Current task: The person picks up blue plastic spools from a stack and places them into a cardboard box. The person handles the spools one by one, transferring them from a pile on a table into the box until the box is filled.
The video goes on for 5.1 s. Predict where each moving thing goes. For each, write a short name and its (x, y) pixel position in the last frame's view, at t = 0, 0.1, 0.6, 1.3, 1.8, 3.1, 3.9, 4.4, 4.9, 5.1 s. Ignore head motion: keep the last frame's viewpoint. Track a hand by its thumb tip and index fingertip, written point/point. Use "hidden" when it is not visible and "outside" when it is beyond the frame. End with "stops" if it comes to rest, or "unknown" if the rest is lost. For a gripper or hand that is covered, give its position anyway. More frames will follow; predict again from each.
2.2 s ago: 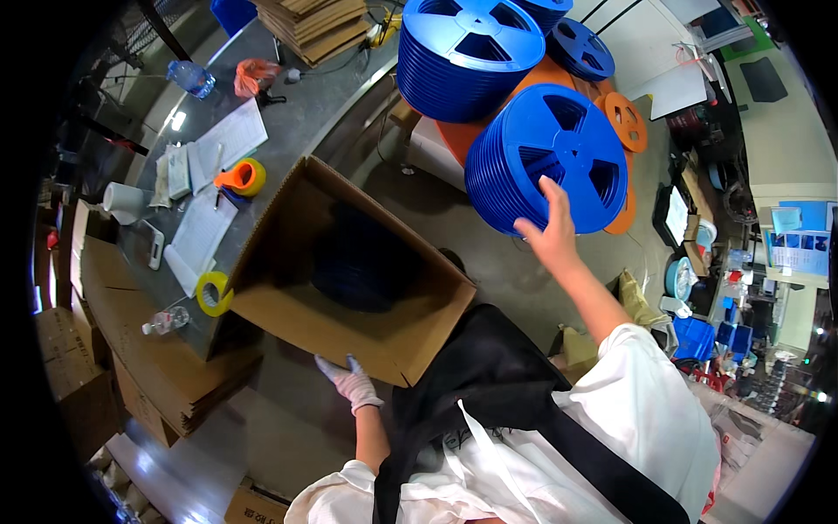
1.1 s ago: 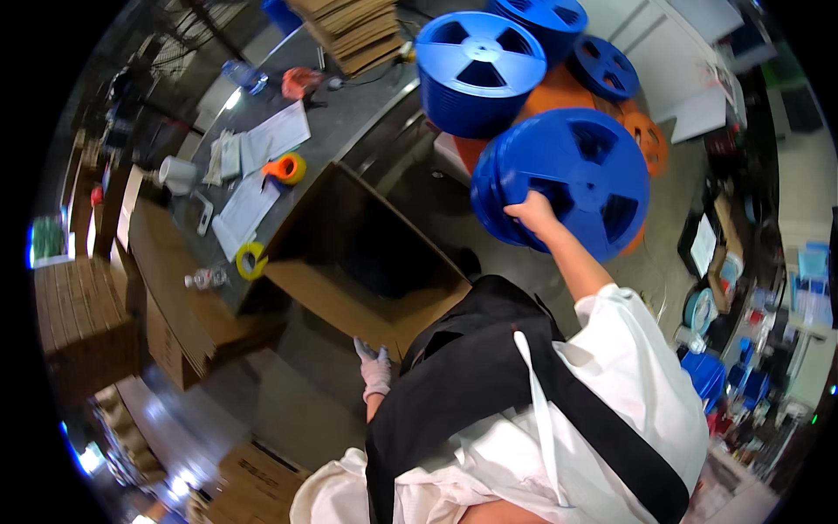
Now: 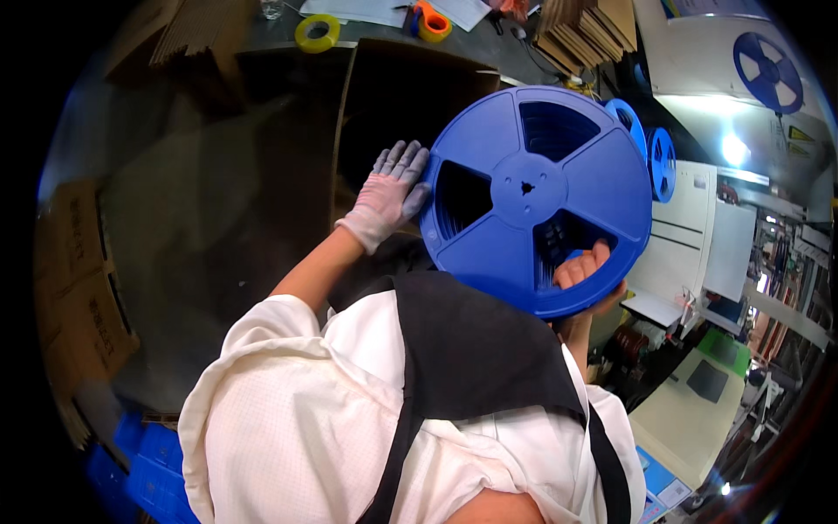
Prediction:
stack of blue plastic spools: (532, 196) (537, 196) (544, 217) (547, 224) (533, 206) (534, 237) (552, 217) (541, 212) (543, 223) (555, 254)
blue plastic spool: (528, 189) (533, 183) (530, 179) (494, 137) (508, 167) (439, 134) hidden hidden hidden hidden
blue plastic spool: hidden hidden hidden hidden hidden (524, 223) (552, 210) (539, 202) stops
left hand: (432, 191)/(431, 151) (432, 230)/(446, 188) (430, 235)/(452, 206) (383, 194)/(395, 182) (381, 150)/(401, 144) (329, 153)/(334, 133) (418, 158)/(411, 125) (526, 215)/(530, 170) (447, 249)/(469, 228) (427, 236)/(447, 229)
right hand: (626, 283)/(605, 271) (629, 275)/(611, 263) (638, 223)/(613, 199) (606, 235)/(582, 213) (592, 252)/(582, 212) (582, 256)/(572, 236) (617, 295)/(609, 272) (614, 297)/(601, 272) (633, 264)/(616, 237) (629, 242)/(609, 220)

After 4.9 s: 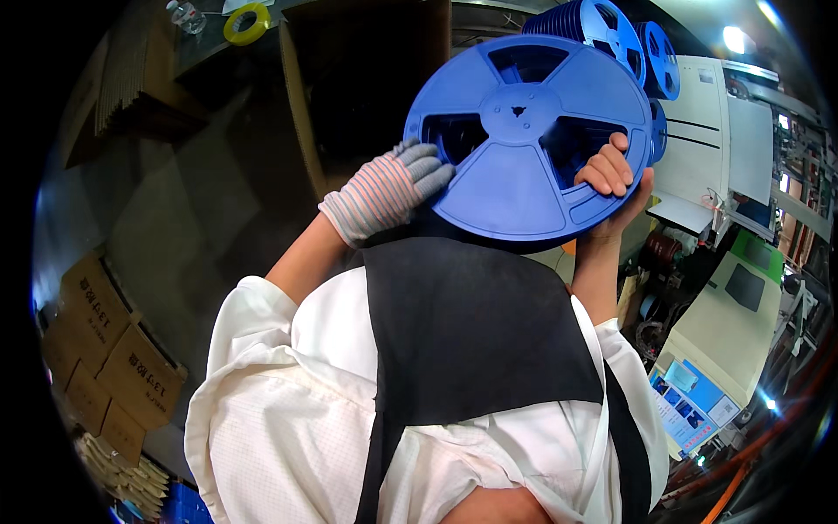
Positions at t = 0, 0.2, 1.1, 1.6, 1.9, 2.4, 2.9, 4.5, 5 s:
stack of blue plastic spools: (532, 141) (556, 175) (526, 134) (529, 139) (538, 146) (521, 156) (533, 132) (526, 125) (528, 124)
blue plastic spool: (519, 115) (528, 118) (479, 104) (472, 125) (409, 63) (329, 84) hidden hidden hidden
blue plastic spool: hidden hidden hidden hidden hidden (510, 139) (521, 122) (522, 118) (515, 119)
left hand: (429, 196)/(448, 166) (401, 189)/(421, 175) (297, 77)/(339, 75) (331, 159)/(353, 154) (292, 129)/(305, 113) (275, 131)/(278, 123) (357, 118)/(336, 91) (404, 189)/(437, 173) (488, 79)/(477, 44)
right hand: (652, 175)/(624, 145) (642, 148)/(612, 124) (598, 187)/(585, 148) (597, 193)/(581, 158) (580, 155)/(562, 137) (577, 166)/(560, 149) (612, 188)/(595, 167) (648, 201)/(626, 183) (647, 205)/(624, 188)

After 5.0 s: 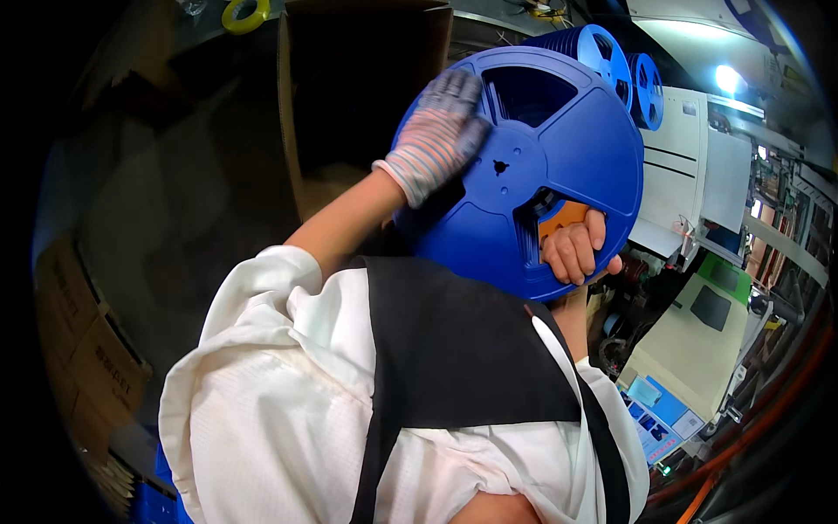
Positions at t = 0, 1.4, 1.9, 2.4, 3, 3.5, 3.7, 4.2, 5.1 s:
stack of blue plastic spools: (513, 173) (512, 190) (518, 206) (517, 198) (519, 196) (523, 217) (519, 213) (507, 199) (501, 198)
blue plastic spool: (501, 168) (513, 181) (503, 170) (447, 139) (450, 168) (445, 189) (439, 188) (378, 128) (288, 124)
left hand: (478, 120)/(473, 80) (382, 215)/(420, 198) (381, 208)/(403, 189) (319, 213)/(329, 189) (309, 79)/(327, 72) (283, 203)/(316, 199) (283, 215)/(309, 205) (259, 191)/(283, 175) (282, 150)/(275, 139)
right hand: (621, 265)/(600, 245) (614, 261)/(596, 247) (624, 220)/(594, 192) (584, 209)/(559, 182) (559, 235)/(546, 208) (557, 245)/(540, 221) (556, 241)/(538, 216) (545, 207)/(526, 186) (547, 216)/(528, 196)

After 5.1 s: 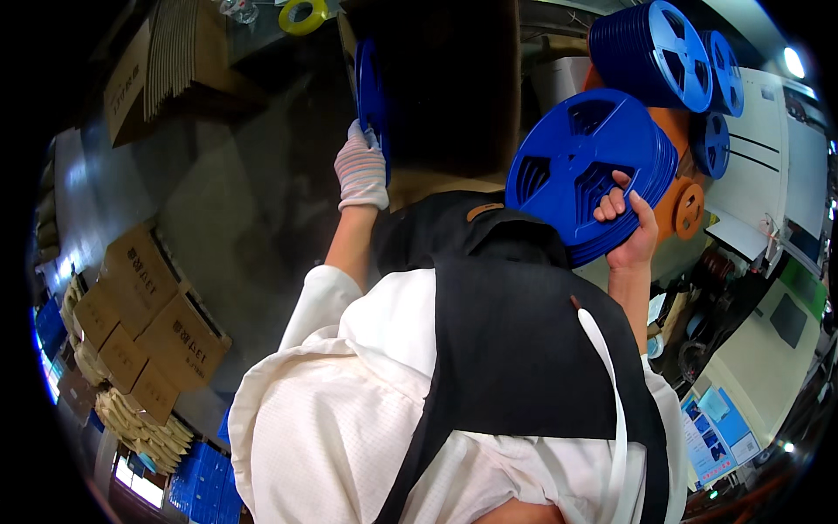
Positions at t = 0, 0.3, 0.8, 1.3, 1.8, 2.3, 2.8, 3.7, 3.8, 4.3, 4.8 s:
stack of blue plastic spools: (589, 174) (596, 172) (621, 136) (607, 141) (595, 164) (581, 153) (599, 154) (600, 166) (600, 165) (613, 180) (597, 177)
blue plastic spool: (575, 160) (579, 158) (623, 131) (608, 133) (593, 133) (576, 141) (594, 130) (565, 127) (562, 116) (530, 158) (475, 83)
left hand: (367, 132)/(359, 122) (379, 115)/(357, 103) (455, 102)/(449, 58) (469, 158)/(499, 129) (464, 175)/(479, 143) (623, 173)/(627, 112) (488, 195)/(514, 169) (407, 160)/(439, 150) (378, 108)/(430, 103) (387, 167)/(413, 169) (356, 142)/(377, 130)
right hand: (635, 193)/(616, 172) (637, 202)/(618, 180) (712, 258)/(696, 245) (715, 258)/(699, 246) (722, 239)/(701, 222) (702, 261)/(672, 244) (729, 214)/(704, 202) (670, 210)/(660, 164) (661, 214)/(653, 181) (650, 222)/(633, 191) (643, 173)/(621, 152)

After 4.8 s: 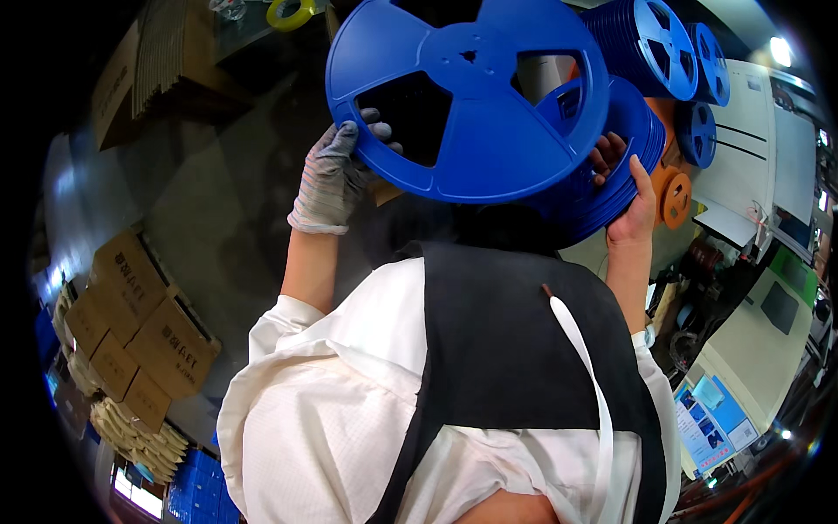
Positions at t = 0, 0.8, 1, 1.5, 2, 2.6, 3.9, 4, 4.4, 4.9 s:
stack of blue plastic spools: (589, 160) (582, 158) (590, 150) (582, 126) (594, 136) (617, 157) (596, 158) (596, 159) (585, 142) (581, 142)
blue plastic spool: (469, 65) (355, 79) hidden hidden hidden hidden hidden hidden hidden hidden
blue plastic spool: (576, 144) (566, 144) (575, 138) (573, 117) (590, 130) (541, 78) (517, 131) (514, 128) (482, 67) (362, 93)
left hand: (349, 124)/(370, 113) (365, 125)/(350, 112) (404, 103)/(373, 75) (640, 192)/(657, 130) (471, 189)/(496, 156) (451, 133)/(460, 114) (386, 61)/(407, 61) (375, 92)/(402, 92) (364, 115)/(387, 108) (370, 124)/(367, 110)
right hand: (635, 155)/(613, 136) (623, 171)/(602, 154) (644, 183)/(627, 168) (700, 237)/(677, 228) (710, 244)/(683, 237) (688, 151)/(660, 128) (632, 182)/(621, 160) (632, 178)/(620, 155) (628, 122)/(603, 107) (641, 139)/(614, 125)

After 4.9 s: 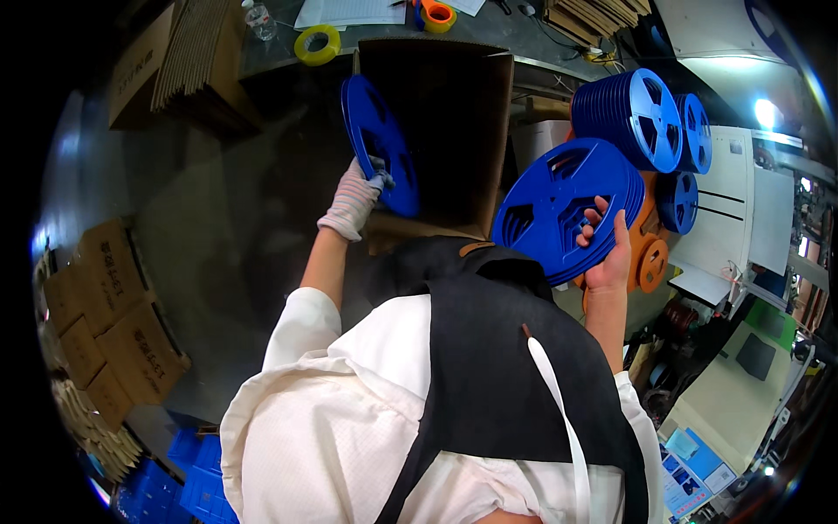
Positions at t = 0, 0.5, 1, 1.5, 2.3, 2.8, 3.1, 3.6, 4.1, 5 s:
stack of blue plastic spools: (570, 212) (568, 218) (568, 225) (568, 232) (565, 226) (565, 225) (565, 224) (565, 222) (564, 222) (583, 190)
blue plastic spool: (381, 144) (367, 127) (373, 123) (406, 122) (436, 121) (387, 106) (397, 117) (409, 113) (407, 115) hidden
left hand: (384, 175)/(382, 162) (374, 181)/(363, 170) (381, 166)/(367, 154) (407, 161)/(404, 157) (433, 159)/(430, 154) (399, 152)/(390, 144) (400, 160)/(395, 154) (415, 152)/(410, 152) (410, 152)/(406, 150) (472, 134)/(452, 105)
right hand: (622, 211)/(600, 199) (610, 229)/(593, 216) unknown

